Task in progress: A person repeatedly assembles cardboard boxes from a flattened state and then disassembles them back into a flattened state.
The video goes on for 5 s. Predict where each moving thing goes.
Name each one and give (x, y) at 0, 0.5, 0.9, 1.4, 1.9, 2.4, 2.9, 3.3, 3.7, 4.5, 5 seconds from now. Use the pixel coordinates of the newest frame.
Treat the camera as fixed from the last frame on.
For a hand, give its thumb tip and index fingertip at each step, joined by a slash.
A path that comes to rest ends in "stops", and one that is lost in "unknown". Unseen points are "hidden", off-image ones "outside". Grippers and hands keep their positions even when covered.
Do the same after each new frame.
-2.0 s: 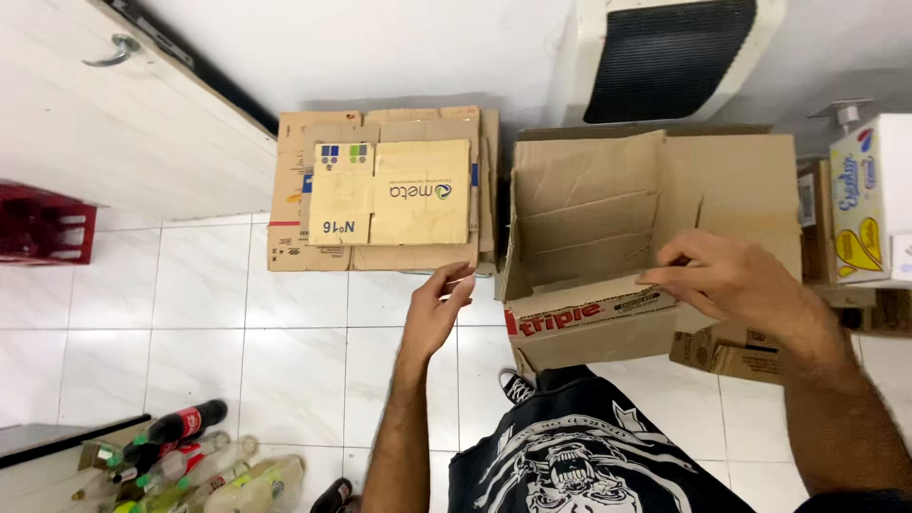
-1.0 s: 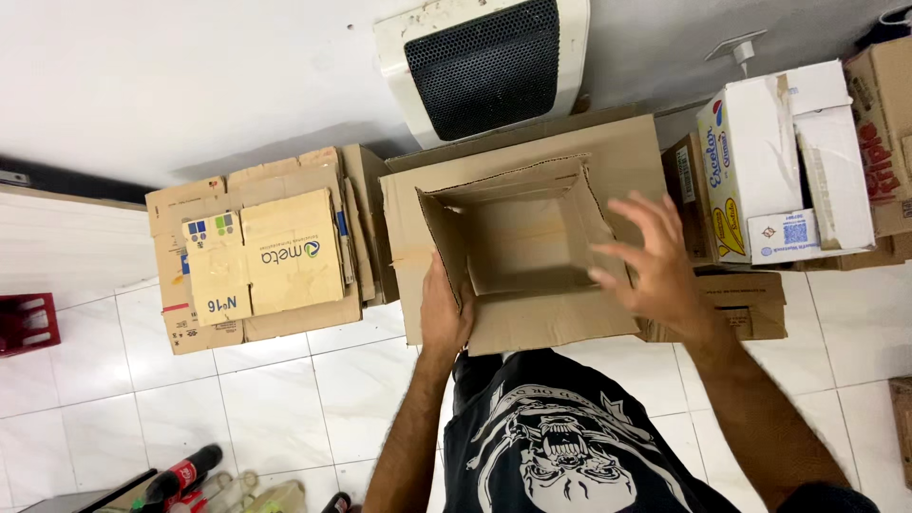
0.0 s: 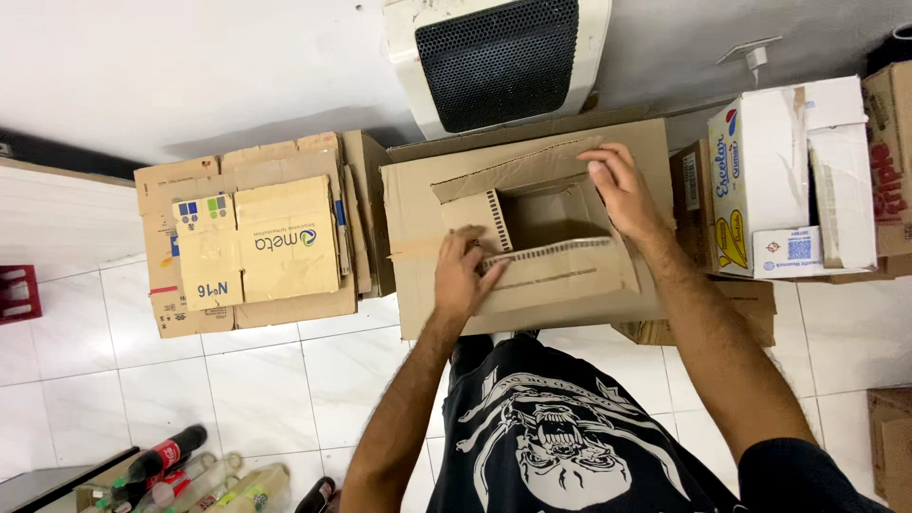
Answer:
brown cardboard box with red Triple logo: (539, 235) (523, 253) (519, 250) (518, 249) (515, 251) (515, 251) (514, 249) (528, 215) (524, 239) (528, 247) (527, 263)
left hand: (510, 263)/(488, 259) (500, 241)/(443, 206) (472, 255)/(445, 224) (441, 258)/(432, 237) (457, 247)/(435, 226) (444, 265)/(446, 253) (493, 271)/(430, 231) (445, 274)/(444, 248) (483, 294)/(460, 255) (516, 244)/(458, 216) (491, 246)/(466, 229)
right hand: (594, 162)/(580, 155) (568, 195)/(582, 175) (583, 204)/(582, 206) (584, 205)/(583, 208) (548, 224)/(579, 207) (543, 215)/(581, 169) (554, 219)/(581, 196) (628, 226)/(615, 206) (577, 262)/(596, 220) (563, 259)/(586, 224) (531, 231)/(521, 223)

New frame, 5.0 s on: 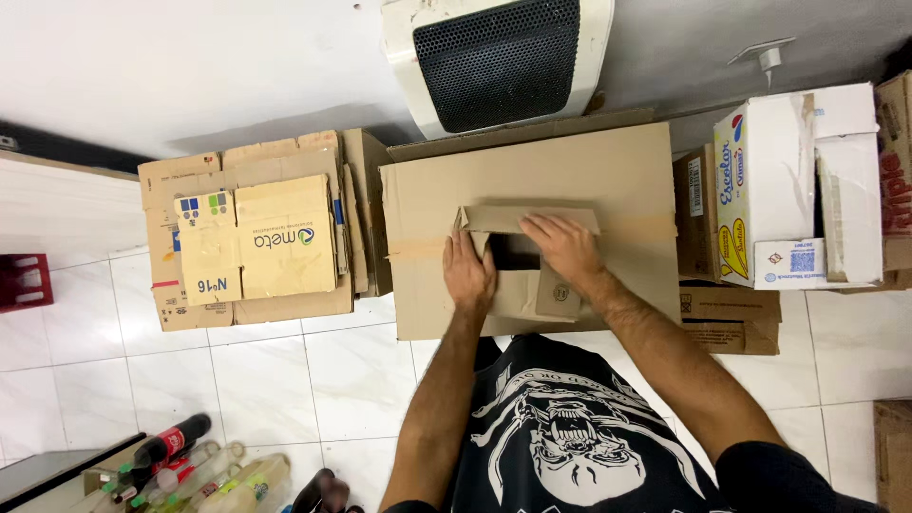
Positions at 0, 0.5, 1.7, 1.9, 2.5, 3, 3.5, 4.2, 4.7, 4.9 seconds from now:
brown cardboard box with red Triple logo: (526, 264) (521, 266) (645, 378) (692, 387) (704, 335) (676, 316) (684, 324) stops
left hand: (490, 245)/(465, 228) (495, 256)/(477, 239) (601, 417)/(580, 375) (666, 423)/(636, 383) (707, 370)/(676, 349) (679, 352)/(648, 334) (696, 359)/(674, 343) (487, 384)/(481, 364) (378, 334)/(375, 324) (345, 308)/(342, 303)
right hand: (531, 232)/(520, 223) (534, 258)/(524, 245) (748, 452)/(745, 426) (793, 461)/(791, 447) (790, 368)/(796, 355) (739, 354)/(743, 337) (702, 367)/(699, 346) (510, 389)/(494, 364) (391, 293)/(380, 273) (361, 269)/(355, 248)

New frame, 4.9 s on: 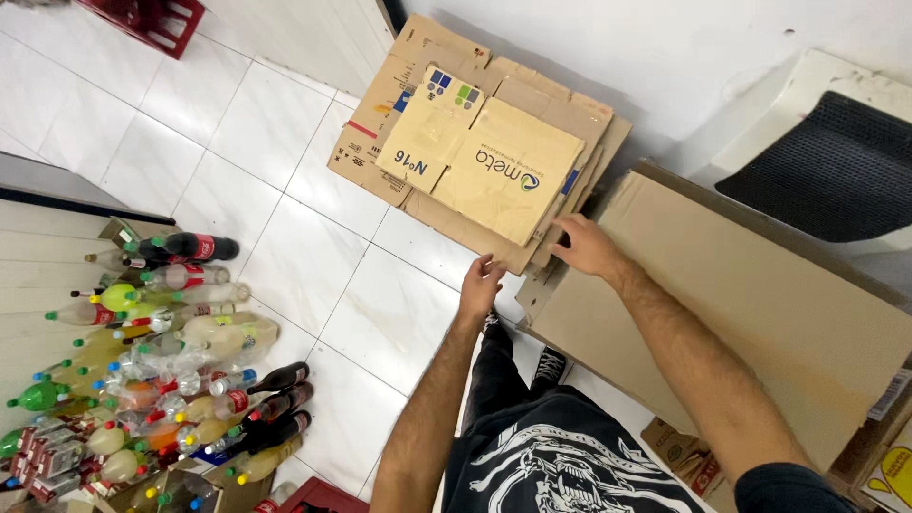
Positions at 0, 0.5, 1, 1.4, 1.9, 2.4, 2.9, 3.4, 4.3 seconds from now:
small yellowish Meta No. 16 cardboard box: (480, 154) (477, 146) (495, 155) (598, 176) (782, 360) (848, 423) (830, 391) (860, 392) (825, 366)
left hand: (507, 265)/(493, 256) (475, 215)/(461, 220) (456, 224)/(458, 218) (524, 269)/(527, 254) (584, 344)/(600, 320) (713, 412)/(684, 318) (695, 315)/(681, 287) (757, 455)/(743, 368) (741, 331)/(714, 273)
right hand: (548, 243)/(549, 220) (564, 170)/(578, 142) (575, 185)/(573, 198) (711, 239)/(691, 243) (908, 402)/(910, 383) (869, 439)/(871, 412) (887, 407)/(859, 370) (866, 381)/(865, 339) (871, 339)/(870, 330)

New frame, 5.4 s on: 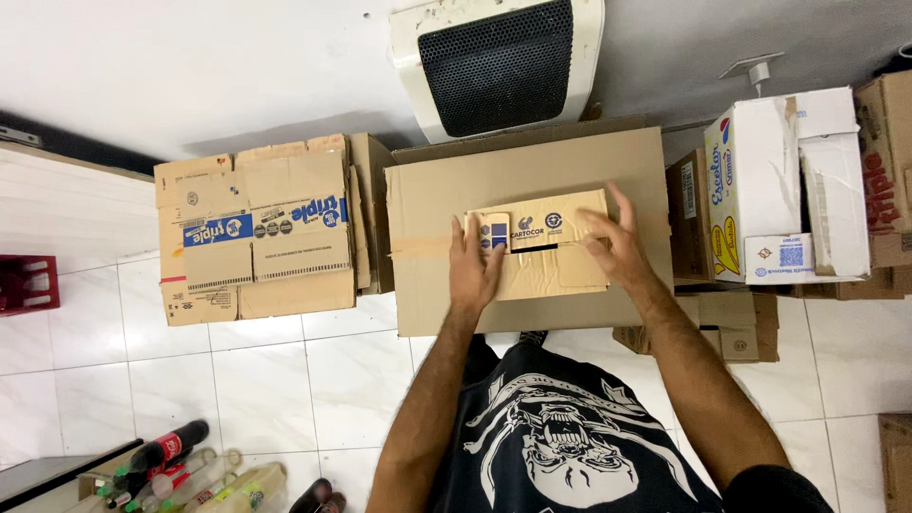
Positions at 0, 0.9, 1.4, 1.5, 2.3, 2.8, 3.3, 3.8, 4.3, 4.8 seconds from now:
small yellowish Meta No. 16 cardboard box: (536, 245) (535, 254) (534, 254) (534, 251) (528, 263) (526, 265) (527, 266) (557, 311) (670, 395) (765, 381)
left hand: (501, 242)/(473, 213) (497, 276)/(481, 256) (513, 248)/(470, 227) (514, 249)/(468, 223) (501, 254)/(473, 235) (462, 243)/(460, 234) (493, 282)/(464, 265) (510, 334)/(488, 304) (617, 399)/(591, 368) (716, 394)/(685, 370)
right hand: (582, 239)/(582, 213) (579, 263)/(597, 224) (601, 231)/(602, 226) (596, 229)/(594, 225) (562, 234)/(564, 228) (567, 261)/(568, 239) (579, 273)/(595, 255) (601, 337)/(625, 321) (713, 439)/(729, 432) (808, 421)/(816, 413)

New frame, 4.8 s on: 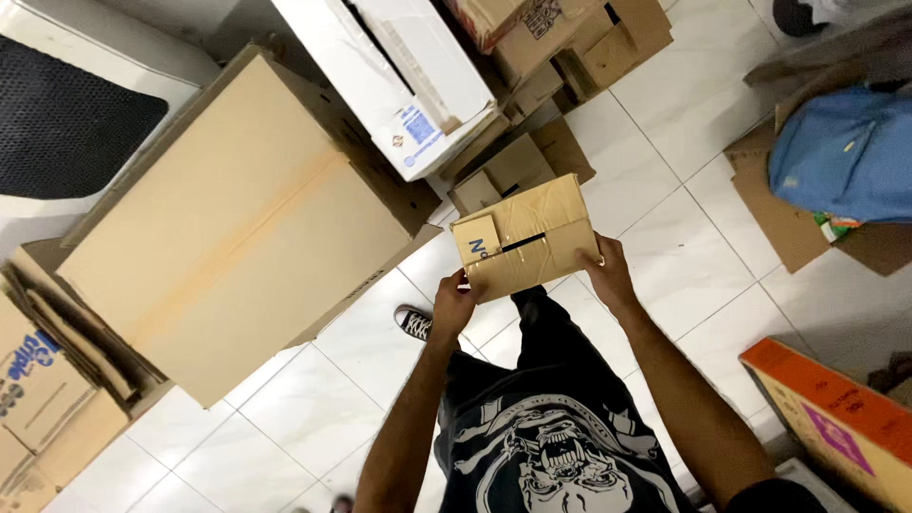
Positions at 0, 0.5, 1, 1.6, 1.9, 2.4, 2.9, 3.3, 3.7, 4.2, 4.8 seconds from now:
small yellowish Meta No. 16 cardboard box: (526, 238) (509, 192) (501, 193) (492, 194) stops
brown cardboard box with blue Triple logo: (43, 382) (43, 382) (43, 382) (43, 382) (43, 382) (43, 382) (43, 382) (82, 364) (77, 379) (41, 424) (161, 412)
left hand: (487, 281)/(467, 269) (490, 239)/(466, 239) (485, 240)/(462, 238) (449, 264)/(437, 253) (332, 357)/(329, 336) (180, 479)/(182, 453) (90, 450)/(108, 437) (106, 420)/(123, 414) (107, 433)/(111, 435) (113, 502)/(103, 510) (172, 481)/(181, 444)
right hand: (577, 250)/(590, 231) (553, 193)/(562, 175) (538, 209)/(537, 183) (459, 265)/(440, 241) (343, 343)/(322, 326) (181, 446)/(158, 432) (64, 375)/(48, 354) (59, 304)/(43, 276) (63, 332)/(69, 317) outside/(9, 395) (126, 409)/(111, 394)

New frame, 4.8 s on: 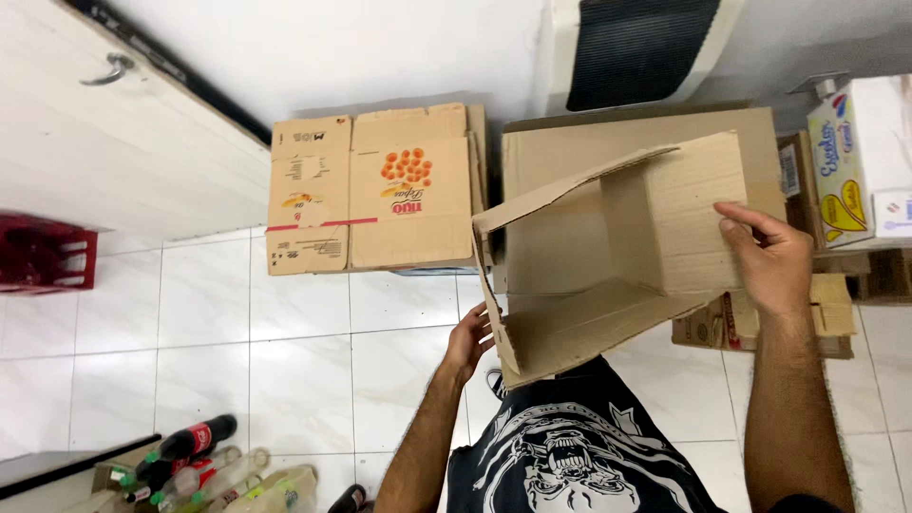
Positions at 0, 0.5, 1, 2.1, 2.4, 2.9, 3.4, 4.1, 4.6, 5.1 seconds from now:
brown cardboard box with blue Triple logo: (606, 256) (664, 203) (701, 178) (676, 185) (663, 194) (667, 193) (662, 192) (699, 145) (668, 199) (679, 194)
left hand: (485, 321)/(495, 301) (555, 231)/(566, 229) (624, 194)/(575, 155) (652, 197)/(592, 156) (643, 196)/(594, 164) (607, 190)/(592, 170) (608, 175)/(585, 161) (600, 180)/(593, 164) (602, 242)/(577, 198) (687, 266)/(641, 229)
right hand: (725, 222)/(721, 207) (788, 200)/(779, 188) (783, 169)/(761, 169) (730, 125)/(737, 104) (702, 159)/(707, 157) (708, 172)/(710, 175) (698, 179)/(702, 179) (802, 153)/(770, 136) (730, 206)/(741, 166) (729, 187)/(714, 145)

